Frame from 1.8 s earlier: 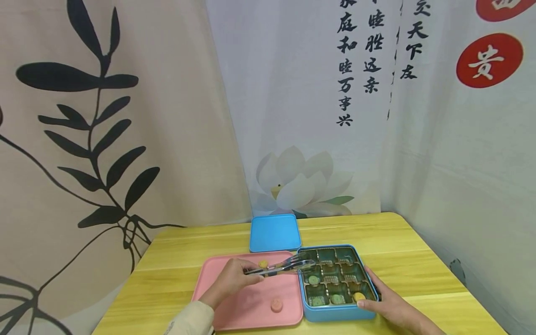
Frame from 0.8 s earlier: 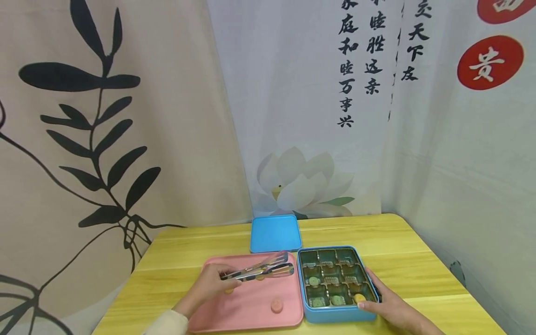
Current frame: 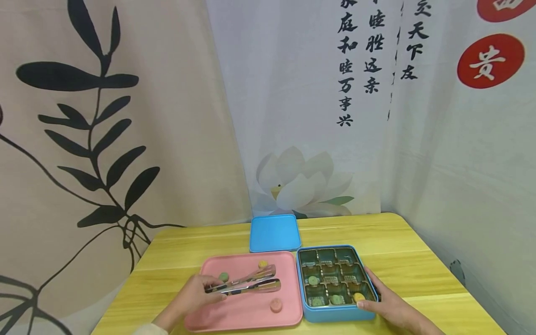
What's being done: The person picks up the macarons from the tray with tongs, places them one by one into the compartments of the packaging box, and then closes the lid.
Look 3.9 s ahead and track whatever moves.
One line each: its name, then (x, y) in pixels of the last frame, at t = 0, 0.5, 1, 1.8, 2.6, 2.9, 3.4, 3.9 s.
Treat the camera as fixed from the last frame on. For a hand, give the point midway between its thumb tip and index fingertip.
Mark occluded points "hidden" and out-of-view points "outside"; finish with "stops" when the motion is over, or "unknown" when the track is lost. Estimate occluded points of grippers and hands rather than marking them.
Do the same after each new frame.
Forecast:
metal tongs: (243, 285) (240, 296) (241, 302) (242, 304) (240, 301) (242, 292) (256, 274) (277, 261)
pink macaron: (276, 304) (276, 304) (276, 304) (275, 305) (272, 297) (273, 288) (285, 270) (305, 255)
left hand: (221, 292) (218, 302) (219, 310) (219, 312) (219, 308) (221, 300) (234, 283) (257, 271)

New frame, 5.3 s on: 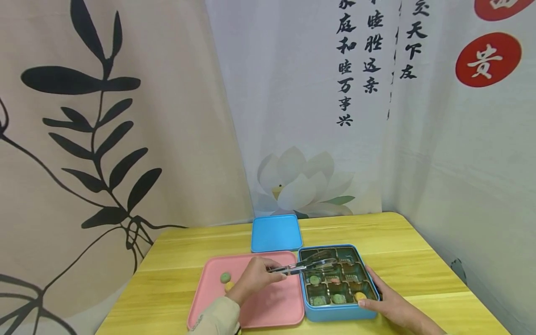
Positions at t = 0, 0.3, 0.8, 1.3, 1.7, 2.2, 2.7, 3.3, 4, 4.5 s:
metal tongs: (301, 265) (298, 263) (289, 259) (278, 256) (266, 253) (243, 253) (214, 263) (193, 278) (192, 285) (194, 288)
left hand: (280, 274) (277, 273) (268, 268) (261, 264) (246, 261) (225, 262) (198, 273) (176, 290) (173, 299) (174, 301)

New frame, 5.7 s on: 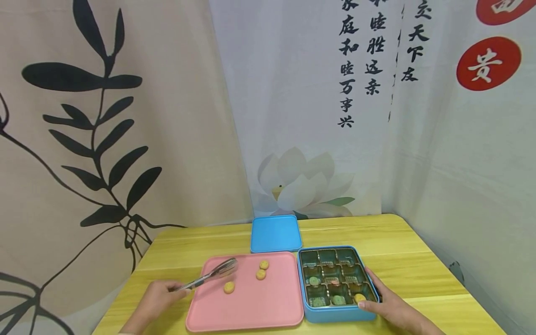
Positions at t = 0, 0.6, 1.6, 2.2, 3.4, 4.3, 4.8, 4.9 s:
metal tongs: (204, 278) (225, 268) (277, 259) (304, 257) (320, 263) (300, 255) (284, 253) (280, 254)
green macaron: (229, 268) (250, 258) (301, 252) (330, 252) (353, 279) stops
left hand: (184, 291) (206, 278) (258, 268) (283, 267) (296, 274) (280, 263) (264, 262) (261, 263)

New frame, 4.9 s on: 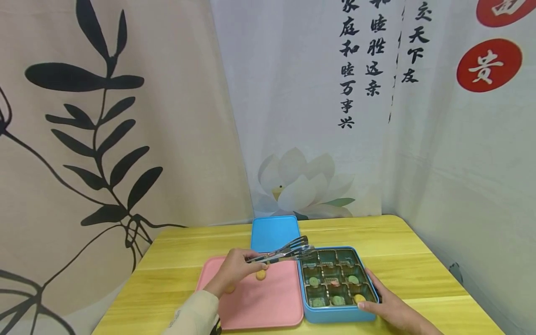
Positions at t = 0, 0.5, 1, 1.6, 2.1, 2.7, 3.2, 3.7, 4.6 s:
metal tongs: (280, 254) (262, 256) (244, 260) (228, 265) (215, 272) (201, 283) (197, 293) stops
left hand: (261, 263) (243, 264) (225, 269) (209, 275) (196, 284) (181, 297) (176, 306) stops

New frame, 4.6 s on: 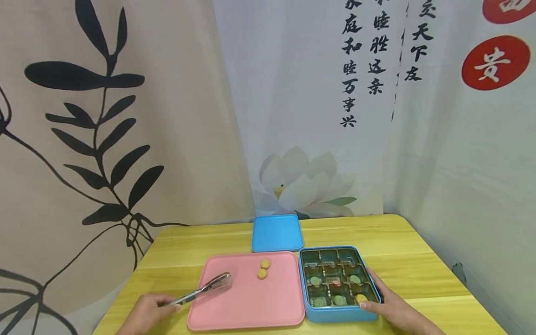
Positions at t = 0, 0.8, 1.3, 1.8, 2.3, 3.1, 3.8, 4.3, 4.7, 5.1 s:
metal tongs: (197, 292) (218, 274) (237, 262) (261, 253) (282, 254) (286, 252) (264, 247) (250, 250) (238, 256) (231, 262)
yellow macaron: (226, 283) (245, 265) (262, 253) (285, 245) (305, 248) (313, 265) stops
left hand: (175, 306) (198, 286) (218, 273) (242, 261) (262, 263) (265, 261) (245, 256) (231, 261) (220, 264) (212, 272)

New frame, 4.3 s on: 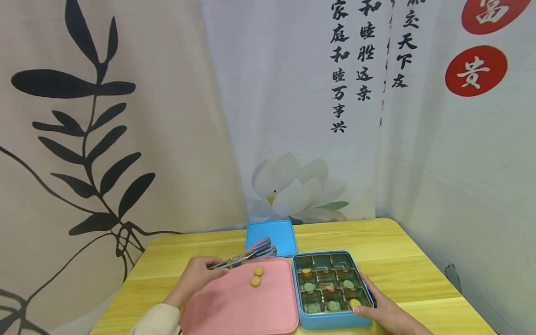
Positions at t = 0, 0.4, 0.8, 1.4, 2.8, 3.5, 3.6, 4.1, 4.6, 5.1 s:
metal tongs: (243, 257) (231, 263) (224, 269) (222, 282) (226, 288) (228, 280) (230, 278) (232, 282) stops
left hand: (223, 268) (213, 271) (205, 280) (201, 294) (203, 299) (208, 291) (210, 290) (210, 293) (211, 298) (209, 297)

